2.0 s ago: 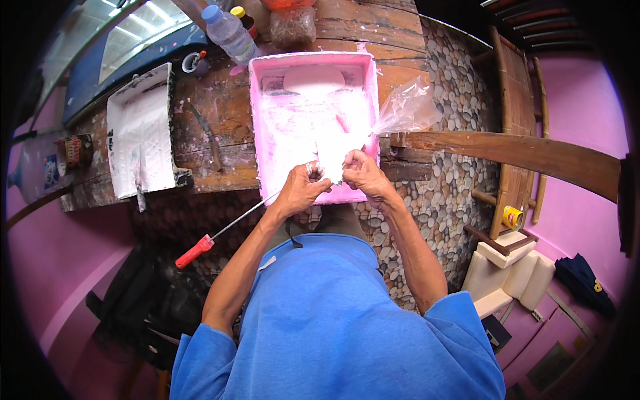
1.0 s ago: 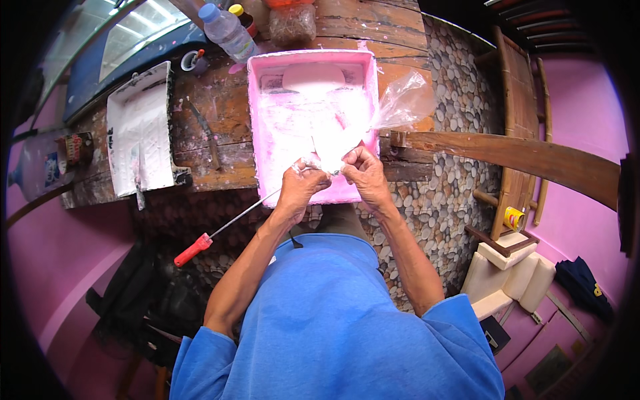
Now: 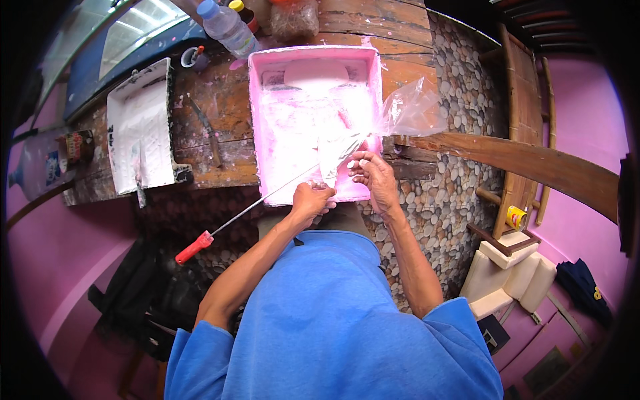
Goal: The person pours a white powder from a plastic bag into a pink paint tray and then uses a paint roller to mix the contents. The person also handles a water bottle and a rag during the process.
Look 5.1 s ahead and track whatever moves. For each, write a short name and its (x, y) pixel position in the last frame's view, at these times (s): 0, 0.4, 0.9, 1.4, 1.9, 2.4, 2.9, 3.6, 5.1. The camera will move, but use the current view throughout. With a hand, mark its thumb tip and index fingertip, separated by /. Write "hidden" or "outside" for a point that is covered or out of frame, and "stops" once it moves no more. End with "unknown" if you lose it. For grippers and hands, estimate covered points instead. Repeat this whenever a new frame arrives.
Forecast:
clear plastic bag with white contents: (364, 137) (365, 134) (360, 134) (363, 127) (359, 128) (361, 116) (346, 106) (349, 109) (359, 129)
left hand: (334, 192)/(329, 192) (333, 184)/(330, 186) (329, 182)/(326, 181) (318, 163)/(317, 159) (320, 160)/(321, 158) (334, 119)/(335, 121) (339, 124)/(341, 111) (328, 122)/(340, 115) (361, 127)/(367, 144)
right hand: (362, 163)/(354, 158) (355, 169)/(353, 160) (354, 170)/(353, 162) (341, 160)/(340, 152) (334, 160)/(333, 156) (338, 130)/(343, 116) (342, 98)/(342, 99) (353, 109)/(356, 94) (341, 113)/(347, 125)

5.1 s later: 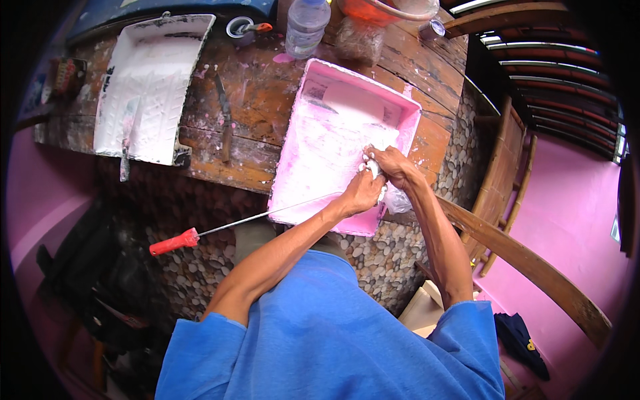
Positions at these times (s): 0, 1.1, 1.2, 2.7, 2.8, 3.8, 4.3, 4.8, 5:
clear plastic bag with white contents: (378, 172) (385, 166) (385, 163) (406, 163) (407, 164) (384, 166) (383, 164) (387, 163) (383, 182)
left hand: (385, 173)/(381, 187) (396, 179)/(389, 188) (396, 176)/(393, 187) (410, 193)/(400, 183) (410, 193)/(401, 185) (393, 192)/(393, 174) (386, 190)/(386, 171) (385, 182)/(384, 172) (382, 189)/(380, 183)
right hand: (366, 150)/(366, 162) (364, 129)/(361, 136) (364, 128)/(361, 135) (394, 124)/(392, 132) (393, 123)/(391, 130) (389, 136)/(389, 129) (399, 132)/(394, 127) (375, 177)/(373, 163) (375, 171)/(371, 168)

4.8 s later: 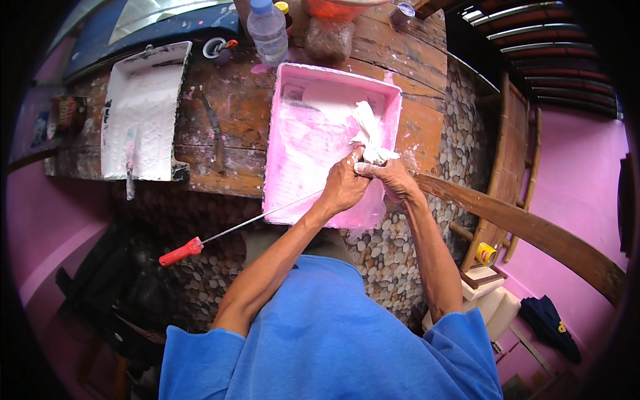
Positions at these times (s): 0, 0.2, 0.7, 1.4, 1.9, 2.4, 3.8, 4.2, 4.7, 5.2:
clear plastic bag with white contents: (372, 150) (373, 170) (364, 181) (351, 185) (346, 187) (344, 186) (351, 170) (356, 172) (379, 167) (373, 176)
left hand: (373, 170)/(371, 160) (372, 178)/(371, 173) (363, 175)/(362, 171) (354, 145)/(365, 161) (344, 156)/(355, 173) (347, 162)/(353, 174) (354, 176)/(355, 191) (363, 184)/(360, 200) (343, 159)/(351, 159) (371, 166)/(378, 171)
right hand: (360, 165)/(360, 153) (361, 160)/(358, 159) (357, 155)/(350, 153) (358, 155)/(347, 154) (339, 145)/(329, 150) (336, 151)/(330, 152) (334, 121)/(330, 125) (333, 124)/(331, 129) (346, 136)/(344, 135) (321, 128)/(338, 144)

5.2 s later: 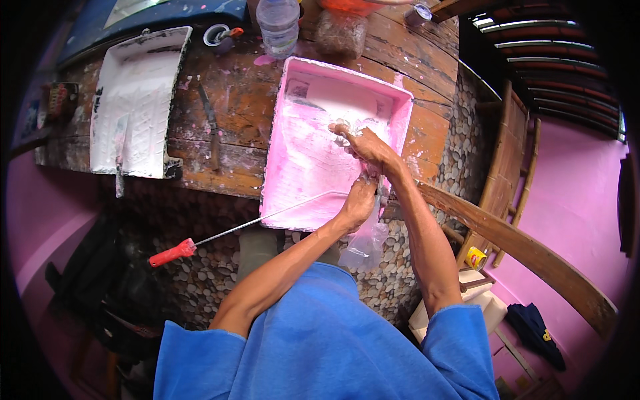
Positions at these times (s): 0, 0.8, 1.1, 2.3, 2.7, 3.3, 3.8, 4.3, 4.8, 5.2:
clear plastic bag with white contents: (377, 184) (382, 179) (385, 170) (382, 173) (379, 166) (378, 163) (376, 165) (372, 159) (376, 155) (378, 163)
left hand: (376, 173)/(382, 178) (387, 179)/(391, 183) (392, 174)/(394, 174) (349, 156)/(348, 151) (351, 147)/(352, 143) (358, 137)/(358, 131) (356, 142)/(358, 142) (349, 129)/(353, 127) (357, 137)/(362, 136) (360, 134)/(365, 134)
right hand: (328, 131)/(343, 148) (343, 133)/(350, 137) (336, 130)/(348, 123) (362, 153)/(362, 146) (360, 140)/(363, 141) (362, 139)/(367, 133) (366, 143)/(367, 136) (360, 136)/(361, 127) (365, 136)/(369, 131) (368, 130)/(368, 127)

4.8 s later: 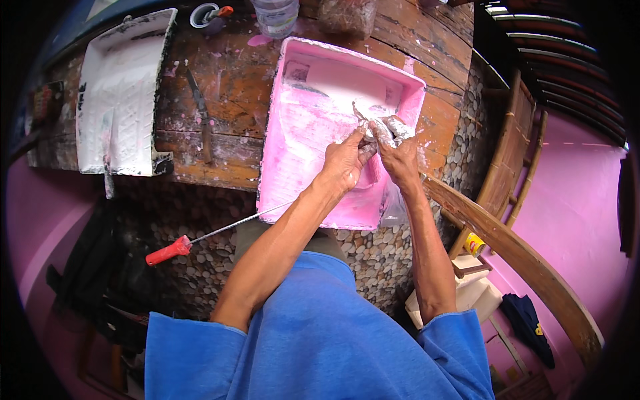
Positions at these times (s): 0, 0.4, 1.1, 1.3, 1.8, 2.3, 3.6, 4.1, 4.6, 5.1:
clear plastic bag with white contents: (382, 146) (384, 155) (389, 154) (392, 155) (391, 160) (396, 164) (116, 114) (116, 138) stops
left hand: (362, 127)/(367, 125) (366, 123)/(371, 122) (372, 120)/(373, 113) (379, 123)/(379, 114) (382, 132)/(386, 135) (399, 154)/(392, 141) (126, 121)/(106, 118) (284, 244)/(279, 228) (312, 220)/(308, 218) (289, 212)/(280, 206)
right hand: (371, 127)/(376, 121) (375, 119)/(374, 115) (378, 115)/(378, 115) (381, 112)/(379, 113) (382, 112)/(385, 117) (407, 131)/(406, 123) (419, 207)/(399, 188) (363, 226)/(368, 213) (332, 226)/(338, 215) (306, 204)/(304, 204)

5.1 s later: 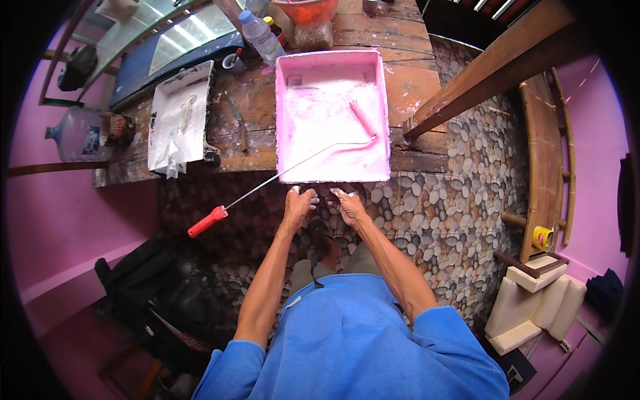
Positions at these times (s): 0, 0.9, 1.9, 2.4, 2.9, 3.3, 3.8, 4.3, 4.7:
gray cloth rag: hidden (355, 221) (304, 219) (316, 226) (313, 219) (314, 226) (324, 212) (323, 223) (323, 232)
left hand: (313, 190)/(308, 190) (309, 179)/(307, 179) (301, 214)/(326, 210) (300, 222)/(312, 228) (328, 234)/(326, 222) (310, 221)/(310, 216) (334, 232)/(339, 220) (330, 245)/(333, 223) (285, 210)/(328, 205)
right hand: (333, 189)/(331, 190) (384, 259)/(383, 255) (355, 202)/(310, 211) (292, 250)/(297, 225) (334, 208)/(304, 213) (323, 228)/(302, 234) (342, 202)/(333, 207) (318, 210)/(323, 206) (322, 214)/(326, 208)

